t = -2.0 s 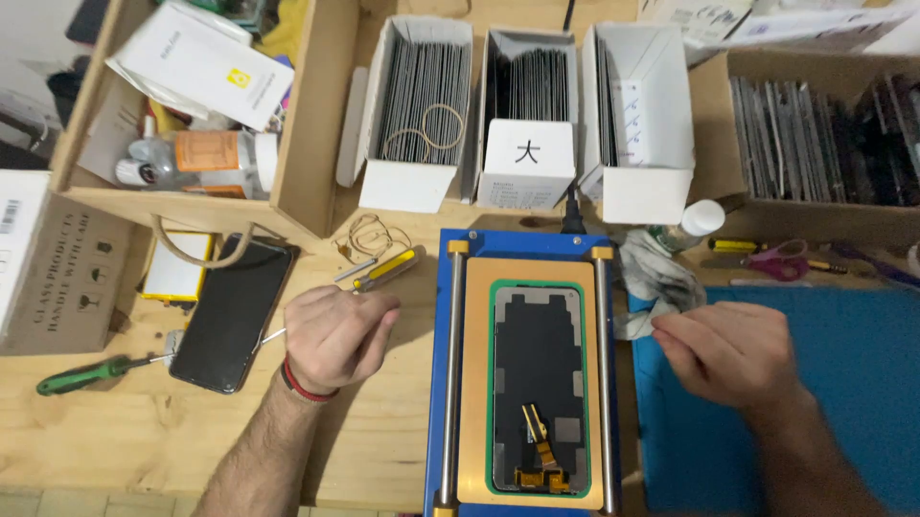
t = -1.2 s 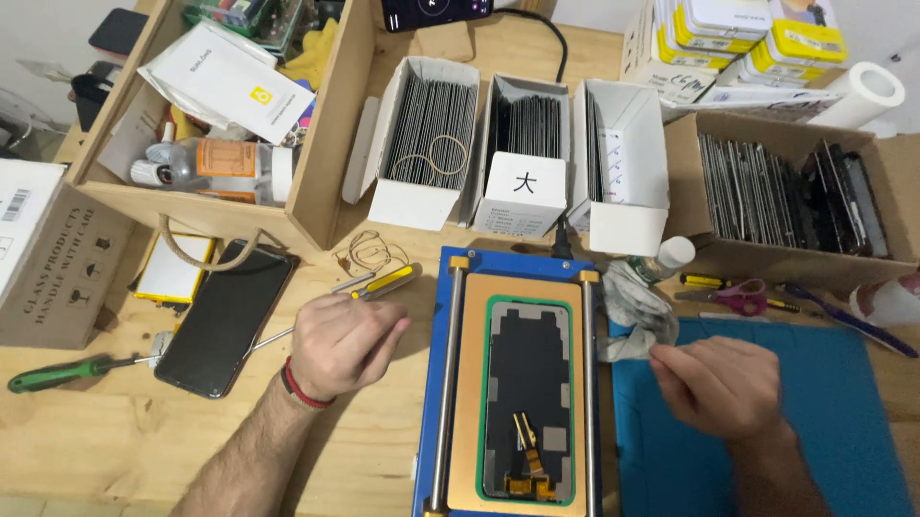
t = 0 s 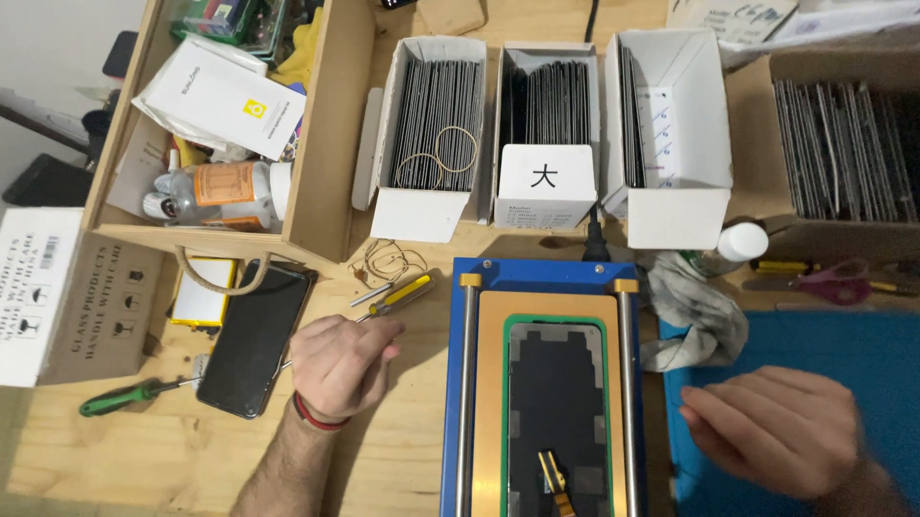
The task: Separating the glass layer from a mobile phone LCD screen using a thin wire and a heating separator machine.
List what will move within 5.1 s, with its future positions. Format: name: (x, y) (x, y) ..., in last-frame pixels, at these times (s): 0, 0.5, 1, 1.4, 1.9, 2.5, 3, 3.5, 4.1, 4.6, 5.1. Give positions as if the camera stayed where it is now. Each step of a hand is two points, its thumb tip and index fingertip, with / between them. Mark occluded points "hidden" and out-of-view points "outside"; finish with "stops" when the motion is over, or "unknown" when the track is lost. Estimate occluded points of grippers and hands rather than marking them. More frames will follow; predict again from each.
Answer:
small metal rod wire handle: hidden hidden hidden hidden hidden hidden hidden (701, 365) (708, 358) (711, 341) (711, 348)
left hand: (392, 346)/(398, 328) (404, 354)/(405, 336) (391, 346)/(395, 330) (396, 346)/(398, 330) (396, 342)/(401, 327) (400, 342)/(403, 328) (399, 339)/(403, 326) (407, 323)/(403, 331) (411, 324)/(405, 326) (414, 316)/(413, 314) (411, 313)/(411, 312)
right hand: (684, 418)/(687, 400) (705, 402)/(708, 387) (679, 415)/(691, 399) (689, 403)/(692, 387) (688, 387)/(679, 372) (684, 376)/(680, 369) (683, 376)/(677, 366) (682, 371)/(660, 359) (687, 356)/(652, 351) (689, 328)/(658, 331) (682, 344)/(657, 340)

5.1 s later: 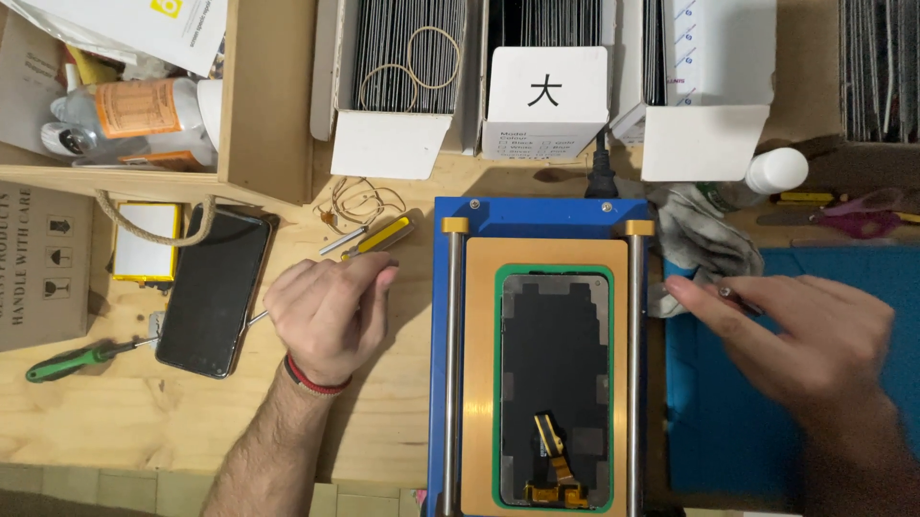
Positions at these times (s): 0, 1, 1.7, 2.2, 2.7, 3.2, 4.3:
right hand: (698, 292)/(673, 289) (707, 285)/(676, 285) (706, 286)/(673, 284) (713, 282)/(671, 282) (718, 282)/(674, 270) (715, 288)/(681, 279) (730, 312)/(679, 288)

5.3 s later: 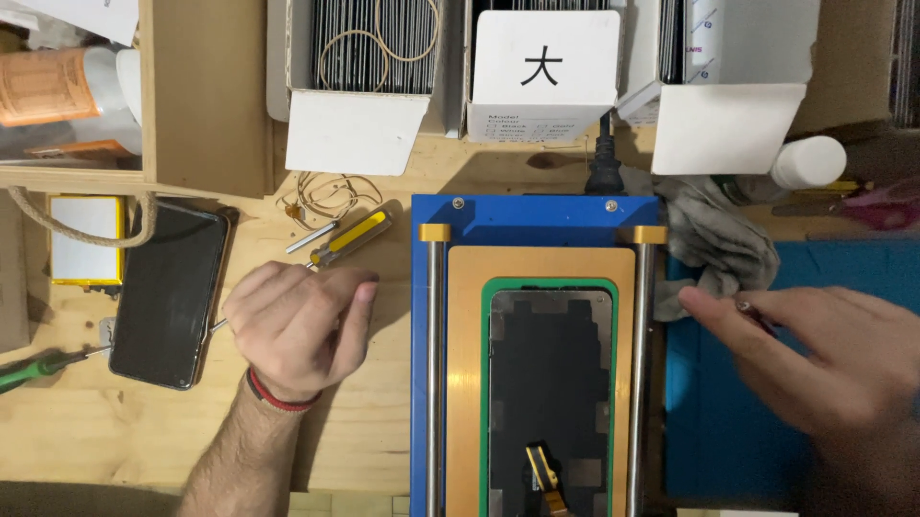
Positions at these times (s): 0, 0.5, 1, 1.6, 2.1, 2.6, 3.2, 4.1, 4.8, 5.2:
small metal rod wire handle: (755, 314) (747, 326) (749, 330) (744, 335) (734, 330) (746, 337) (739, 353) (753, 333) (755, 340) (765, 330)
left hand: (362, 281)/(362, 291) (361, 274)/(358, 287) (370, 288)/(370, 294) (372, 282)/(367, 300) (362, 283)/(350, 312) (373, 290)/(369, 304) (392, 299)/(388, 300) (352, 273)/(343, 286) (365, 293)/(362, 300) (376, 297)/(373, 299)
right hand: (729, 326)/(682, 287) (723, 329)/(675, 305) (722, 341)/(680, 322) (709, 349)/(681, 328) (722, 336)/(674, 319) (720, 345)/(686, 333) (717, 362)/(690, 357) (756, 335)/(679, 309) (757, 339)/(683, 327) (765, 327)/(688, 310)

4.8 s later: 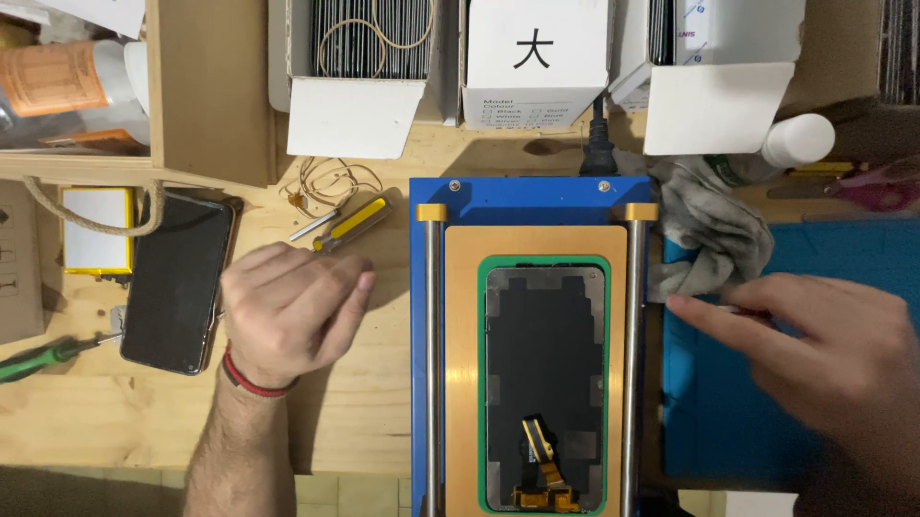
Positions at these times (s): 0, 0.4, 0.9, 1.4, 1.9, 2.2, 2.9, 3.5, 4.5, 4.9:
small metal rod wire handle: (745, 312) (754, 303) (748, 302) hidden hidden hidden hidden hidden (677, 307) (687, 344)
left hand: (364, 271)/(361, 278) (374, 274)/(371, 277) (365, 266)/(359, 268) (358, 269)/(350, 274) (377, 280)/(375, 282) (369, 283)/(363, 291) (382, 279)/(377, 281) (370, 267)/(354, 285) (351, 291)/(349, 301) (353, 298)/(354, 310)
right hand: (746, 311)/(675, 302) (755, 300)/(679, 285) (741, 300)/(676, 287) (734, 298)/(677, 283) (724, 298)/(672, 287) (711, 305)/(668, 278) (720, 294)/(677, 277) (710, 313)/(678, 284) (710, 304)/(678, 302) (709, 322)/(698, 323)

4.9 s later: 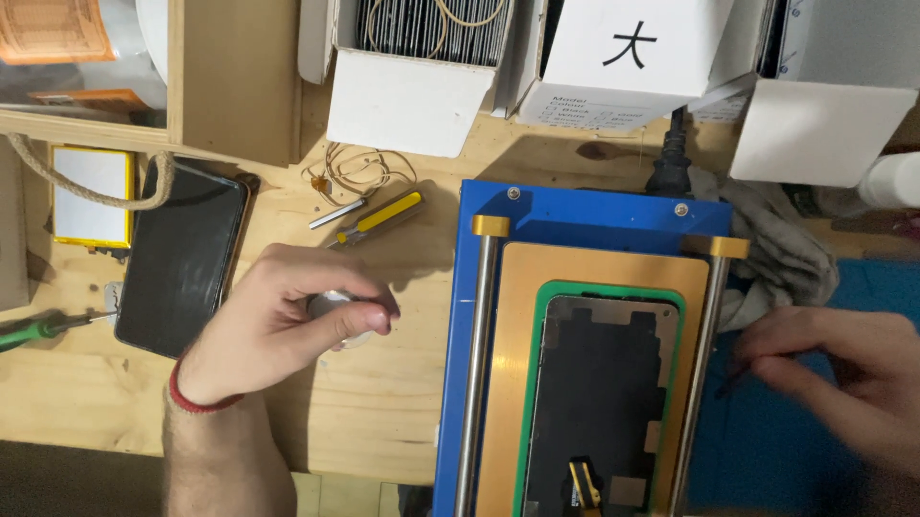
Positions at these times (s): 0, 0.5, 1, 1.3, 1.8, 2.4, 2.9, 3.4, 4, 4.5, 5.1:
small white spool of cutting wire: (339, 316) (344, 365) (389, 360) (398, 355) (400, 367) (339, 414) (317, 440) (329, 414) (376, 394) (371, 406) (379, 435)
small metal rod wire handle: (730, 382) (773, 393) (784, 430) (790, 447) (806, 445) (769, 418) (746, 397) (732, 428) (753, 467) (768, 460) (777, 443)
left hand: (389, 314)/(387, 325) (372, 343)/(375, 346) (403, 340)/(415, 358) (427, 341)/(428, 341) (422, 332)/(432, 356) (350, 378)/(366, 397) (326, 404)/(342, 424) (331, 382)/(345, 395) (393, 365)/(403, 380) (395, 376)/(409, 395) (403, 401)/(426, 415)
right hand: (759, 362)/(745, 360) (774, 359)/(758, 376) (780, 386)/(772, 414) (789, 409)/(781, 434) (812, 400)/(797, 422) (770, 374)/(755, 390) (746, 351)/(734, 368) (736, 387)/(724, 402) (758, 420)/(743, 436) (768, 412)/(756, 432) (777, 393)/(770, 417)

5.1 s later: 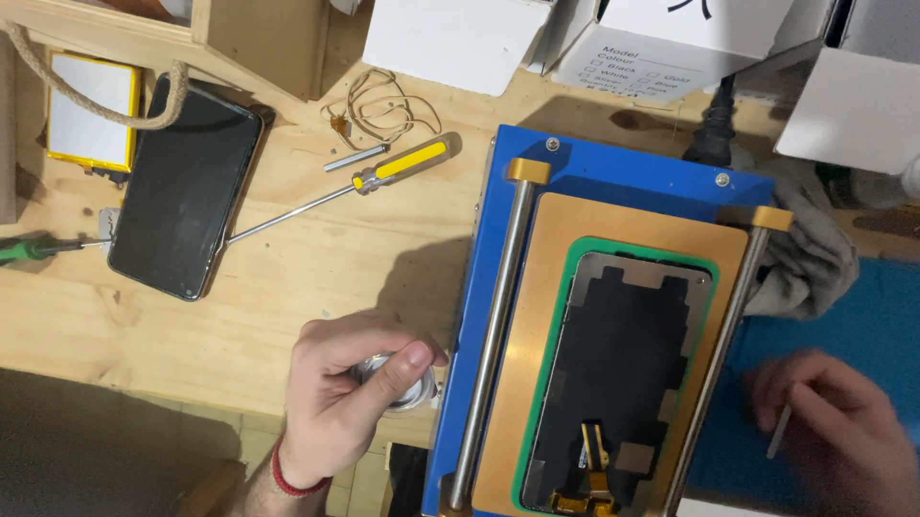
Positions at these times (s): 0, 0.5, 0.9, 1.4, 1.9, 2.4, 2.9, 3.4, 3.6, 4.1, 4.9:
small white spool of cutting wire: (397, 381) (343, 382) (298, 380) (293, 410) (316, 425) (263, 289) (254, 163) (265, 417) (301, 448) (311, 450) (362, 368)
small metal rod wire handle: (779, 429) (786, 396) (773, 366) (776, 366) (768, 369) (769, 360) (773, 356) (770, 356) (771, 357) (769, 359) (793, 436)
left hand: (426, 347)/(444, 367) (363, 351)/(382, 372) (291, 339)/(318, 352) (286, 380)/(325, 394) (331, 389)/(347, 414) (254, 242)/(284, 259) (243, 93)/(280, 105) (251, 381)/(270, 377) (303, 416)/(331, 426) (320, 418)/(345, 433) (391, 338)/(404, 361)
right hand: (786, 381)/(775, 404) (794, 348)/(779, 365) (774, 317)/(768, 339) (778, 315)/(768, 335) (767, 322)/(753, 333) (763, 304)/(756, 327) (767, 302)/(761, 325) (764, 305)/(760, 329) (765, 305)/(760, 326) (762, 311)/(753, 329) (785, 381)/(776, 410)

